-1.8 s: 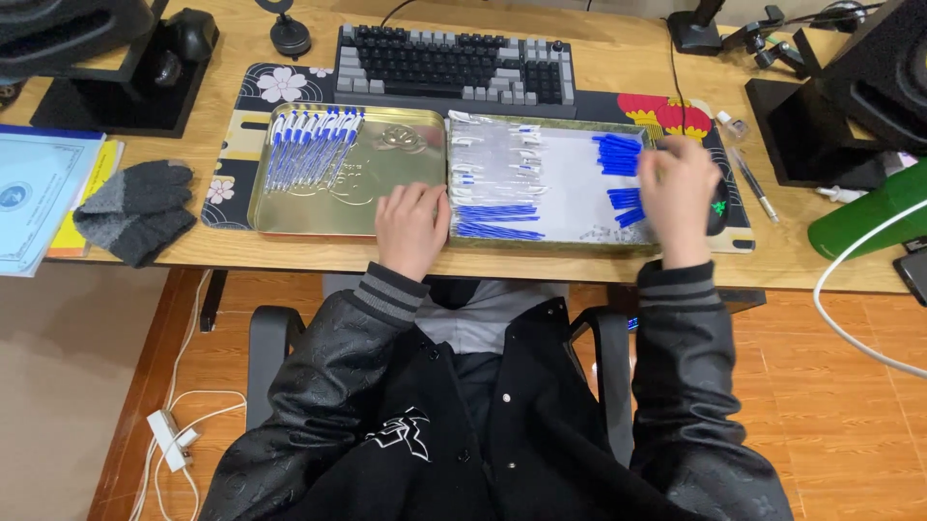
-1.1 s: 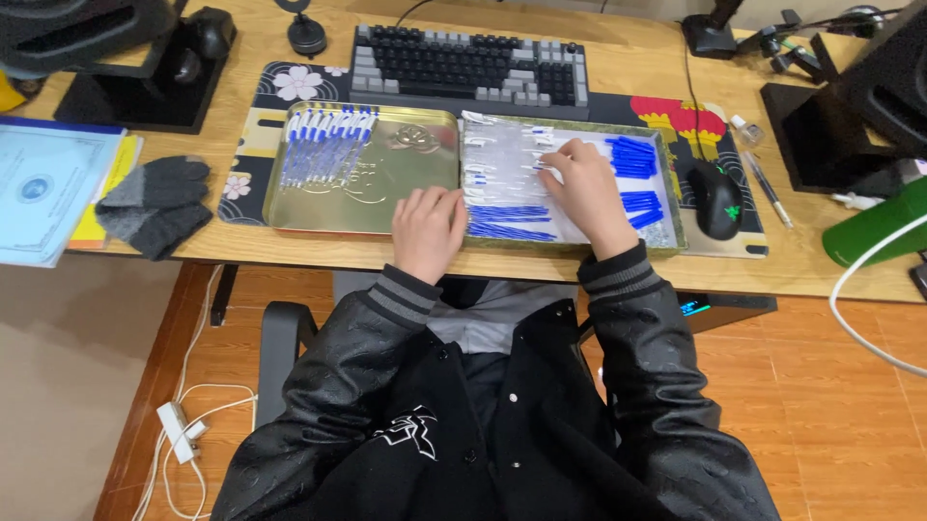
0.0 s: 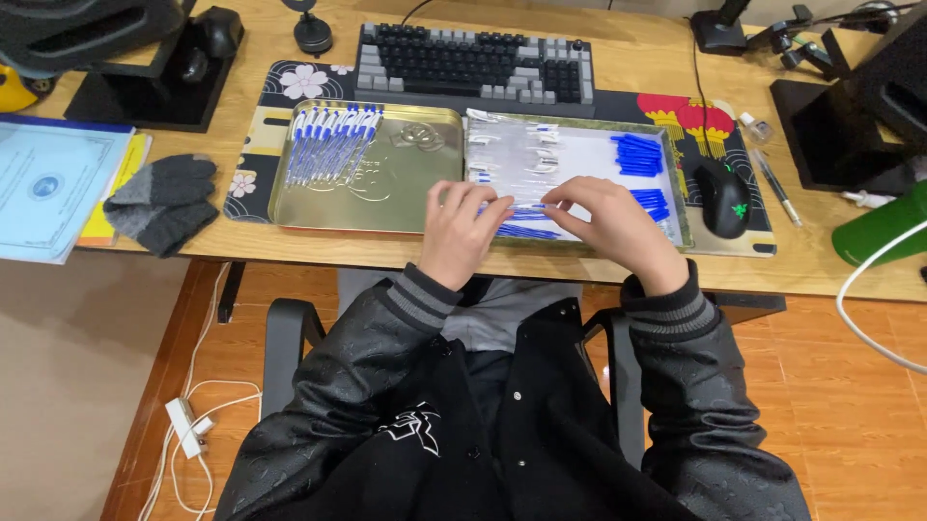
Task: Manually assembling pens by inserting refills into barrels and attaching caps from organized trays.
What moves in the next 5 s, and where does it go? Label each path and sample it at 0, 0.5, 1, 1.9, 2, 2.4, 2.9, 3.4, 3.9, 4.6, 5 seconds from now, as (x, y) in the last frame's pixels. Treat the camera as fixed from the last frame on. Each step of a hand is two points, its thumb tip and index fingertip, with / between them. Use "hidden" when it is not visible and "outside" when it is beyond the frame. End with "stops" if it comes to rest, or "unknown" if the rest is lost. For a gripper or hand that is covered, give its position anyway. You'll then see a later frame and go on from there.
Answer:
clear pen barrel with white clip: (519, 207) (494, 199) (494, 198) (494, 197) (493, 197) (494, 198) (494, 198) (496, 198) (502, 206) (519, 210) (521, 209)
bunch of blue pen plungers: (650, 204) (637, 200) (638, 202) (637, 181) stops
small metal spring: hidden hidden hidden hidden hidden hidden hidden hidden (623, 183) (554, 200) (550, 201)
left hand: (508, 209)/(509, 199) (492, 205)/(490, 197) (489, 206)/(489, 195) (488, 205)/(488, 197) (487, 205)/(486, 197) (488, 205)/(485, 196) (488, 206)/(489, 197) (490, 206)/(489, 198) (496, 213)/(498, 200) (501, 223)/(526, 201) (503, 223)/(524, 203)
right hand: (553, 212)/(542, 205) (633, 222)/(634, 220) (630, 217)/(632, 218) (642, 201)/(642, 205) (647, 207)/(647, 212) (660, 222)/(653, 219) (657, 214)/(654, 214) (661, 212)/(659, 215) (634, 185)/(625, 175) (561, 200)/(564, 191) (555, 202)/(557, 195)

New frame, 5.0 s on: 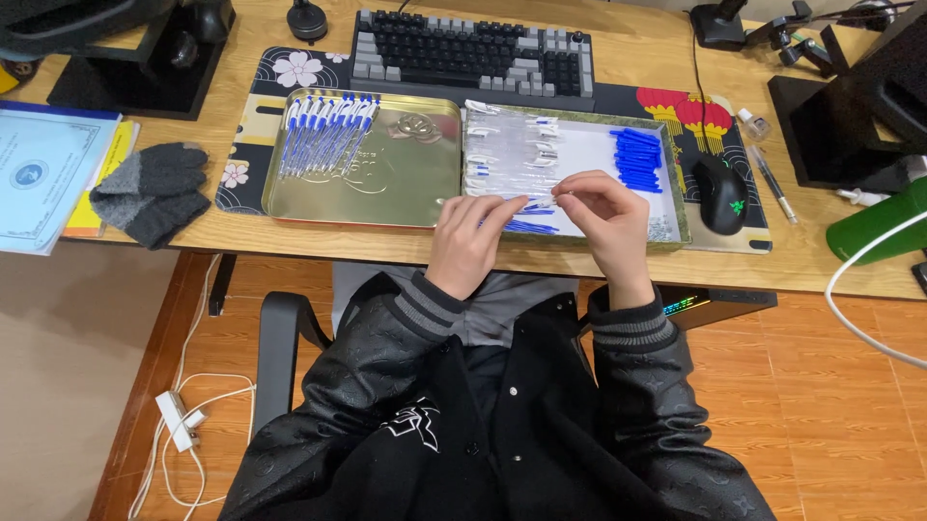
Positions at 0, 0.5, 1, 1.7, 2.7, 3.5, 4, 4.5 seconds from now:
clear pen barrel with white clip: (521, 201) (513, 205) (492, 193) (497, 194) (493, 192) (476, 177) (478, 186) (481, 191)
thin blue ink refill: hidden hidden hidden (520, 201) (543, 201) (605, 139) (592, 140) (598, 151)
left hand: (503, 216)/(526, 195) (503, 214)/(517, 196) (486, 204)/(498, 183) (488, 206)/(501, 185) (486, 207)/(497, 185) (464, 195)/(476, 177) (467, 199)/(482, 184) (468, 200)/(483, 186)
right hand: (557, 195)/(559, 187) (544, 198)/(543, 190) (577, 164)/(570, 163) (535, 205)/(539, 202) (555, 198)/(557, 181) (582, 176)/(587, 146) (570, 182)/(576, 152) (582, 167)/(583, 151)

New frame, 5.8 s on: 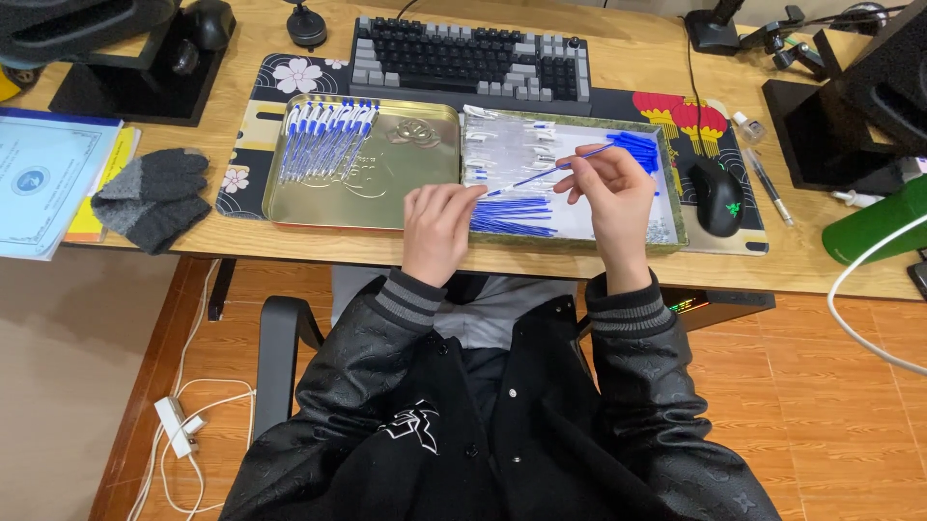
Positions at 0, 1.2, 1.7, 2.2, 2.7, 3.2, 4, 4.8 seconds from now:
right hand: (576, 160)/(577, 151) (598, 318)/(606, 333) unknown

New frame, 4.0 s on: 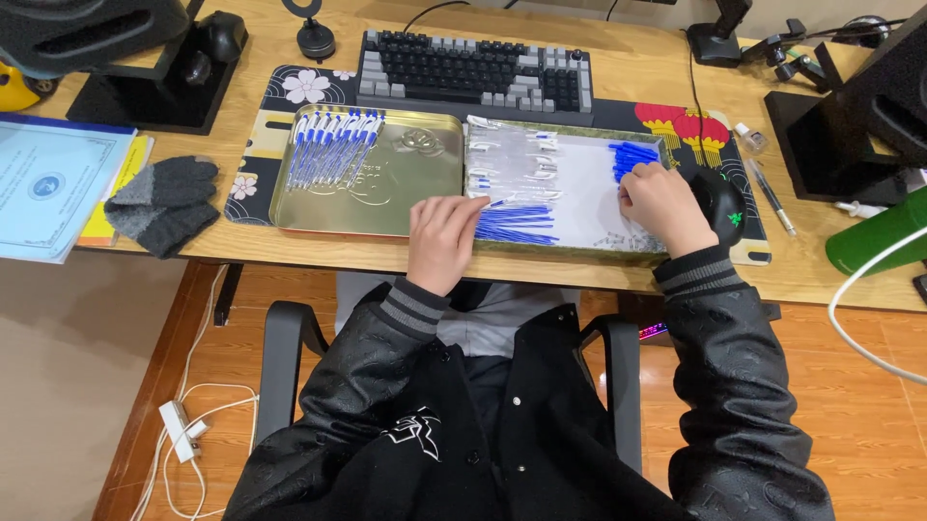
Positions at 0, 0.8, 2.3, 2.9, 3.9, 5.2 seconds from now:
blue pen plunger: hidden (609, 173) (574, 188) (593, 180) (544, 188) (533, 193)
right hand: (628, 194)/(633, 201) (621, 160)/(627, 141) (573, 199)/(568, 186) (600, 174)/(590, 175) (557, 176)/(563, 169) (540, 187)/(541, 173)

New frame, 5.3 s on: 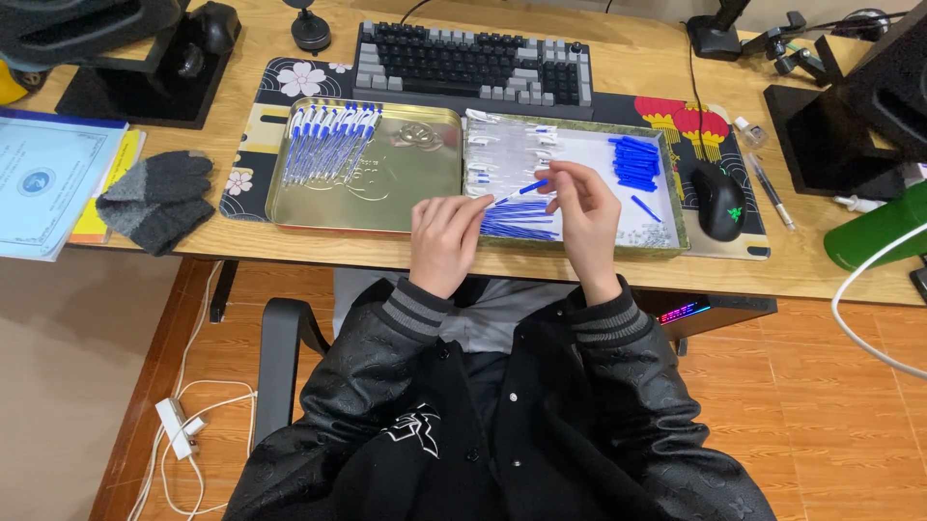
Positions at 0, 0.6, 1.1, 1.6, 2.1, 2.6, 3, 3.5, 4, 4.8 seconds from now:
clear pen barrel with white clip: (492, 204) (484, 198) (484, 200) (484, 199) (483, 199) (489, 207) (500, 216) (504, 218) (502, 221) (476, 212)
blue pen plunger: (536, 185) (523, 178) (523, 180) (522, 179) (522, 180) (528, 190) (539, 204) (540, 208) (532, 214) (496, 191)
left hand: (480, 214)/(492, 199) (474, 208)/(485, 193) (473, 210)/(484, 194) (473, 209)/(482, 195) (471, 210)/(481, 196) (477, 218)/(489, 203) (485, 227)/(497, 212) (488, 230)/(502, 214) (489, 230)/(504, 214) (475, 222)/(476, 196)
right hand: (560, 174)/(550, 164) (546, 200)/(536, 173) (551, 206)/(547, 165) (714, 172)/(717, 165) (704, 178)/(707, 173) (637, 173)/(630, 174) (558, 203)/(553, 191) (558, 204)/(553, 194) (540, 210)/(537, 205) (712, 160)/(697, 170)

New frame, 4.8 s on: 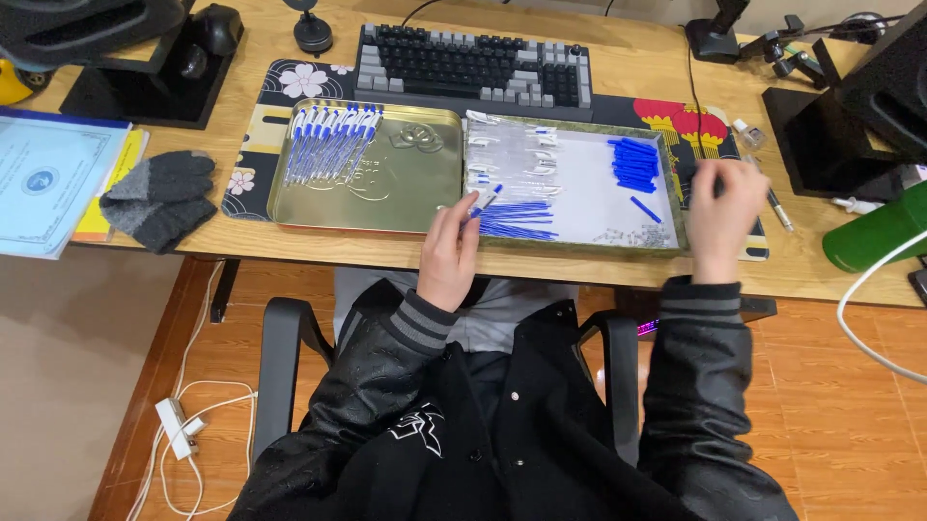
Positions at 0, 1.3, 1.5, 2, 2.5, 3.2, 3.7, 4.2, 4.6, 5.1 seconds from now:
clear pen barrel with white clip: (475, 211) (453, 221) (443, 217) (433, 211) (437, 214) (382, 123) (382, 114) (384, 122) (369, 144) (369, 144)
blue pen plunger: (495, 191) (422, 190) (409, 182) (394, 177) (401, 180) (390, 108) stops
left hand: (475, 222)/(476, 196) (442, 213)/(410, 179) (436, 208)/(385, 172) (427, 203)/(388, 168) (430, 206)/(385, 168) (373, 134)/(374, 110) (364, 134)/(375, 136) (389, 137)/(375, 140) (435, 194)/(437, 189) (447, 214)/(450, 209)
right hand: (710, 161)/(695, 170) (697, 202)/(721, 174) stops

